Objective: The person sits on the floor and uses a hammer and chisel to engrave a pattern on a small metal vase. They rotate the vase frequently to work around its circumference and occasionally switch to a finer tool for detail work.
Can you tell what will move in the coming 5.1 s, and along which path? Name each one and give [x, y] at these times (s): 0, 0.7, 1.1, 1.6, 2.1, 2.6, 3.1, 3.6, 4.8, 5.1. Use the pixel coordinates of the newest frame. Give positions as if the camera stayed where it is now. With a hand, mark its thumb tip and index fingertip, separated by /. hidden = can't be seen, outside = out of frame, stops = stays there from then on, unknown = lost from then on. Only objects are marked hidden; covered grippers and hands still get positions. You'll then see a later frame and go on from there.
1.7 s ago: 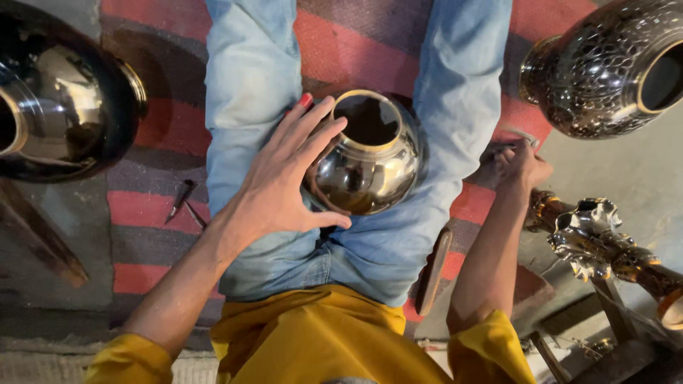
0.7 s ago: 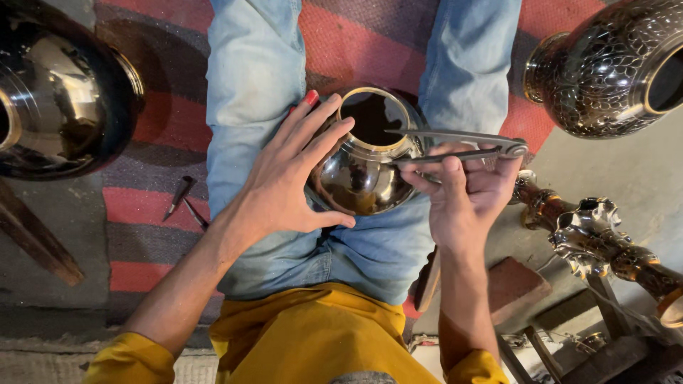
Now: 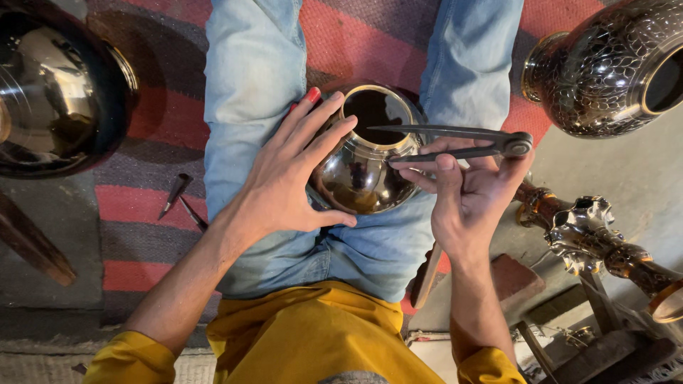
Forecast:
metal divider compass: [462, 144] [443, 138] [414, 131] [569, 121] [496, 154] stops
wooden-handled engraving tool: hidden hidden hidden hidden hidden hidden [455, 171] [447, 176] [447, 181] [446, 186]
right hand: [446, 157]/[507, 132] [435, 153]/[468, 126] [415, 149]/[443, 130] [551, 141]/[604, 114] [464, 162]/[472, 162] [488, 158]/[479, 159] [434, 176]/[501, 124] [413, 175]/[421, 165] [401, 177]/[404, 173] [398, 178]/[402, 172]

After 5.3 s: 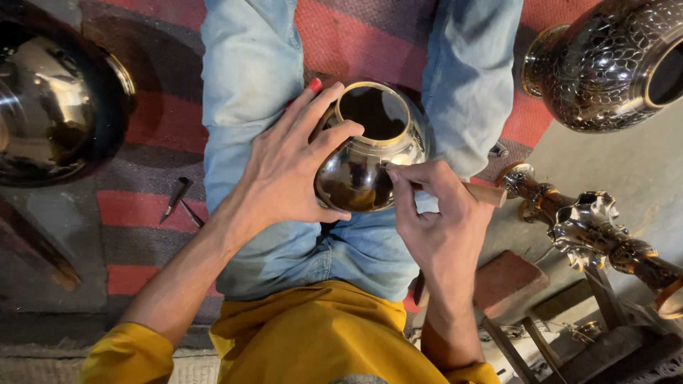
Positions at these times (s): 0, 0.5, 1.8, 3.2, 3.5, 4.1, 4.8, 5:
small dark metal vase with brass rim: [369, 150] [370, 149] [371, 147] [372, 125] [367, 118] [367, 130] [361, 147] [362, 145]
wooden-handled engraving tool: [447, 183] [447, 189] [440, 208] [438, 187] [459, 163] [460, 151] [447, 167] [446, 169]
left hand: [339, 211]/[358, 126] [340, 211]/[359, 128] [341, 204]/[359, 119] [348, 189]/[353, 106] [369, 203]/[327, 135] [381, 206]/[313, 136] [386, 232]/[316, 162] [387, 231]/[319, 162]
right hand: [400, 176]/[403, 170] [398, 182]/[404, 179] [394, 190]/[401, 188] [396, 164]/[398, 165] [413, 147]/[424, 147] [415, 145]/[428, 144] [398, 153]/[406, 152] [397, 152]/[406, 151]

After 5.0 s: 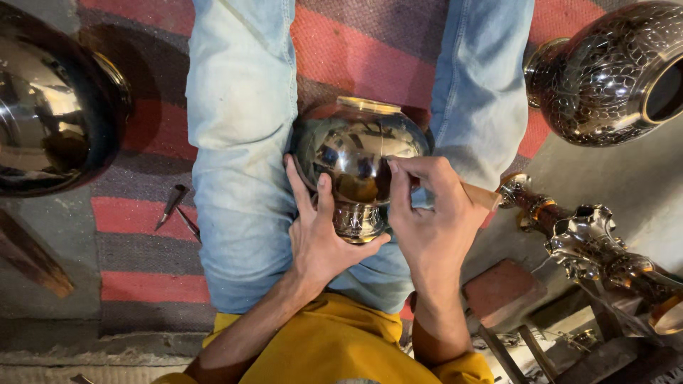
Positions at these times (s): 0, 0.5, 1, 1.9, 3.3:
small dark metal vase with brass rim: [361, 155] [362, 154] [365, 150] [367, 143] [371, 130]
wooden-handled engraving tool: [444, 181] [446, 185] [447, 190] [440, 201] [428, 206]
left hand: [384, 239]/[318, 172] [386, 238]/[319, 169] [386, 234]/[329, 162] [386, 225]/[332, 147] [387, 215]/[339, 127]
right hand: [396, 164]/[404, 163] [402, 174]/[405, 169] [402, 176]/[406, 172] [397, 176]/[402, 178] [395, 178]/[396, 184]

